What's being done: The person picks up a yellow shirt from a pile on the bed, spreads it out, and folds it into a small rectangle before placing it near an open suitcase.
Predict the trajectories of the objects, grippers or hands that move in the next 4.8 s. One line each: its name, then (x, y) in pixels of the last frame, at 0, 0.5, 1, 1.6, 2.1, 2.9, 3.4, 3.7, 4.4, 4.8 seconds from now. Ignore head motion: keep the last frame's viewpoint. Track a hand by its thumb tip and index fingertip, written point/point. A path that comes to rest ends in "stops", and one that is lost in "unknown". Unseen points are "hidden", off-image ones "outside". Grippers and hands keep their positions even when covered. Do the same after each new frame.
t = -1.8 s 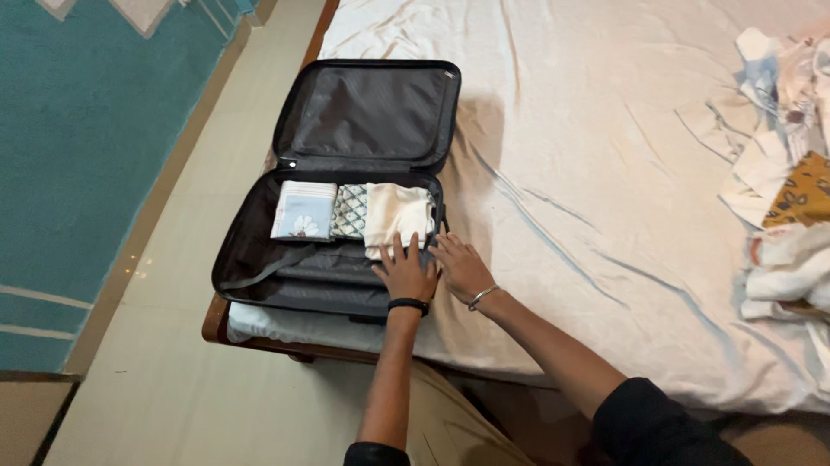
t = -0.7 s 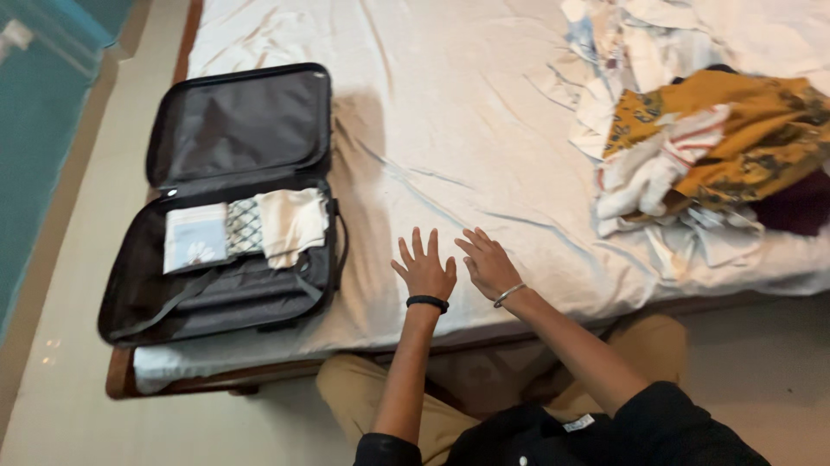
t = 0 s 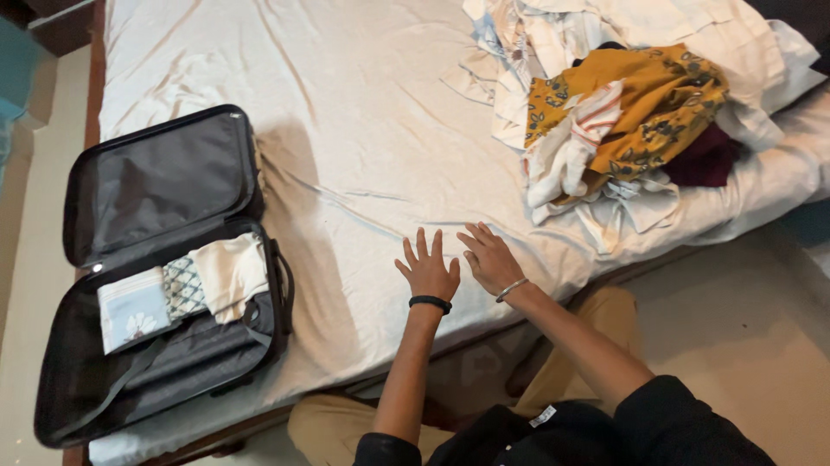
yellow shirt with floral print: (642, 109) (642, 109) (642, 109) (642, 109) (651, 98) (473, 172) (430, 261) (413, 284) (405, 289) (409, 257)
left hand: (456, 262)/(438, 232) (512, 250)/(502, 215) (574, 234)/(577, 198) (600, 216)/(614, 198) (611, 213)/(603, 159) (450, 184)/(447, 172) (366, 247)/(385, 240) (357, 300)/(360, 289) (409, 311)/(413, 322) (406, 256)/(404, 260)
right hand: (468, 255)/(460, 235) (519, 237)/(520, 214) (592, 200)/(602, 177) (636, 163)/(653, 139) (670, 127)/(709, 93) (544, 191)/(550, 167) (496, 223)/(476, 226) (451, 246)/(452, 225) (426, 274)/(428, 260) (437, 265)/(439, 257)

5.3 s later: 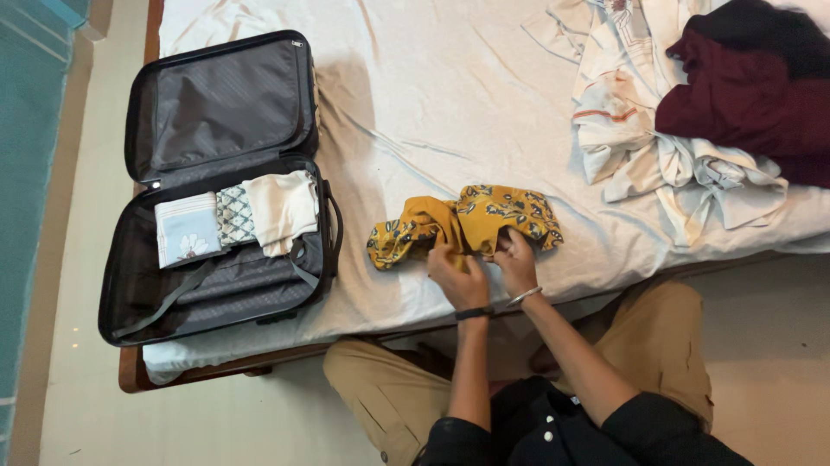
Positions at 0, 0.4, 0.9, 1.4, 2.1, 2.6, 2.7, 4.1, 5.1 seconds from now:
yellow shirt with floral print: (464, 223) (464, 226) (463, 225) (459, 234) (464, 238) (516, 203) (512, 214) (468, 149) (465, 155)
left hand: (466, 257)/(440, 248) (489, 264)/(465, 246) (466, 260)/(463, 248) (450, 259)/(450, 251) (478, 261)/(443, 240) (452, 271)/(435, 259) (450, 273)/(444, 264) (446, 260)/(429, 251) (412, 271)/(410, 271)
right hand: (494, 250)/(494, 226) (497, 264)/(485, 248) (505, 258)/(509, 236) (523, 251)/(522, 239) (522, 238)/(529, 229) (576, 181)/(584, 171) (558, 179)/(564, 163) (470, 253)/(469, 243) (499, 225)/(498, 221)

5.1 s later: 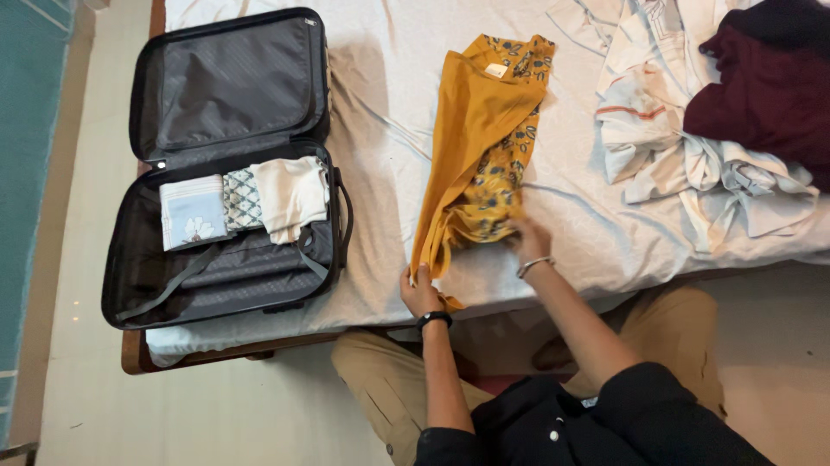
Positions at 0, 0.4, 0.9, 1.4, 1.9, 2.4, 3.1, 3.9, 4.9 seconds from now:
yellow shirt with floral print: (482, 149) (491, 170) (499, 178) (495, 188) (490, 194) (496, 194) (497, 200) (485, 183) (482, 179)
left hand: (422, 265)/(419, 265) (422, 274)/(422, 277) (485, 245)/(487, 234) (422, 233)/(386, 217) (424, 267)/(411, 244) (421, 209)/(407, 190) (374, 155)/(377, 157) (453, 233)/(434, 212) (373, 278)/(364, 277)
right hand: (514, 222)/(512, 218) (569, 219)/(561, 224) (575, 221)/(570, 216) (603, 221)/(607, 213) (572, 243)/(576, 228) (563, 177)/(571, 167) (558, 121)/(553, 130) (494, 217)/(506, 187) (596, 240)/(608, 249)

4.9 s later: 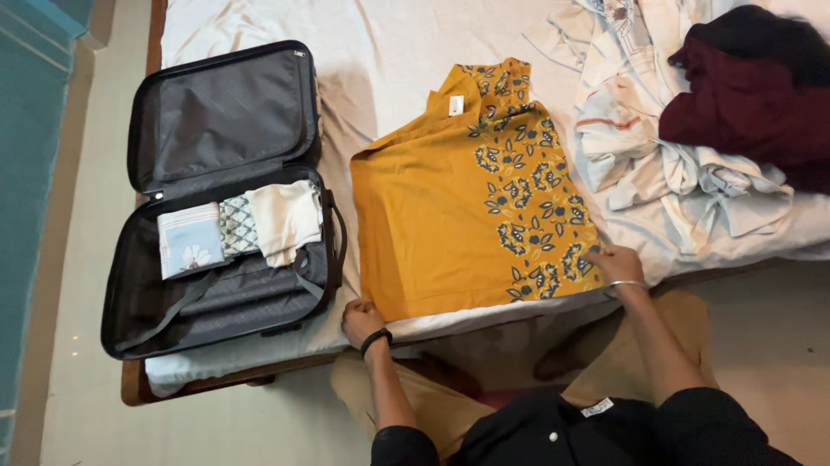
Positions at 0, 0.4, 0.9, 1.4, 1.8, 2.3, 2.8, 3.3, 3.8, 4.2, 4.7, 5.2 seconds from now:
left hand: (366, 303)/(357, 303) (362, 305)/(359, 305) (378, 322)/(376, 323) (491, 286)/(484, 259) (487, 279)/(487, 254) (484, 261)/(485, 233) (482, 235)/(475, 210) (442, 235)/(429, 215) (419, 256)/(401, 238) (420, 283)/(402, 263) (420, 291)/(402, 274) (420, 292)/(401, 274)
right hand: (583, 257)/(595, 264) (608, 240)/(613, 235) (626, 251)/(639, 246) (498, 273)/(502, 252) (493, 272)/(500, 240) (491, 260)/(507, 223) (493, 231)/(512, 201) (538, 205)/(564, 181) (558, 220)/(585, 194) (565, 243)/(596, 218) (564, 261)/(591, 238) (500, 266)/(508, 238)

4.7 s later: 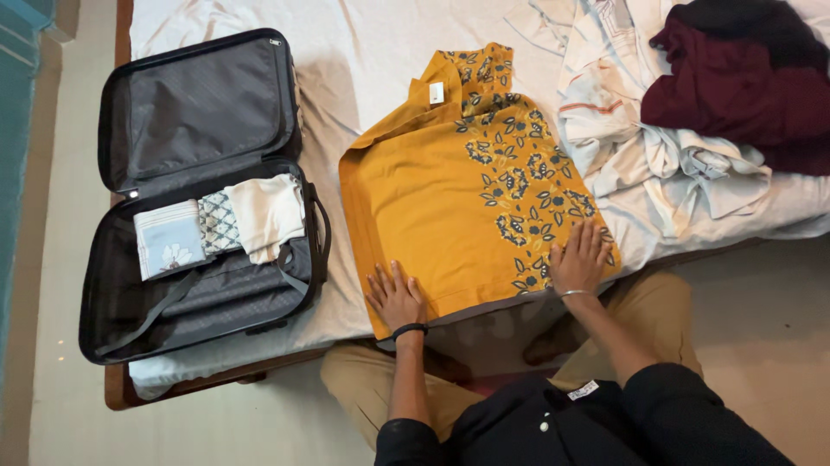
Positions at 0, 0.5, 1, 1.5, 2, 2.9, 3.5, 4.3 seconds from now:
left hand: (411, 279)/(392, 262) (411, 279)/(392, 262) (412, 280)/(391, 262) (411, 279)/(391, 262) (465, 271)/(445, 248) (478, 277)/(463, 251) (449, 277)/(427, 256) (434, 280)/(409, 264)
right hand: (554, 244)/(581, 220) (490, 250)/(498, 222) (520, 241)/(533, 210) (525, 243)/(544, 217) (479, 266)/(487, 235) (488, 268)/(494, 237) (502, 265)/(510, 232) (531, 255)/(547, 226)

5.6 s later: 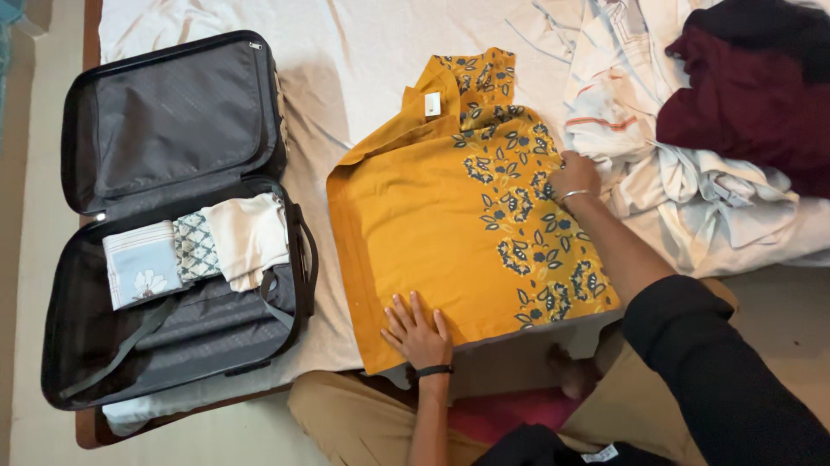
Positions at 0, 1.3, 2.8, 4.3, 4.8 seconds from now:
left hand: (435, 310)/(411, 292) (435, 313)/(411, 294) (456, 267)/(438, 241) (408, 318)/(377, 300) (404, 331)/(375, 317)
right hand: (555, 172)/(565, 153) (576, 196)/(590, 178) (466, 250)/(488, 212) (547, 271)/(571, 243) (552, 278)/(572, 250)

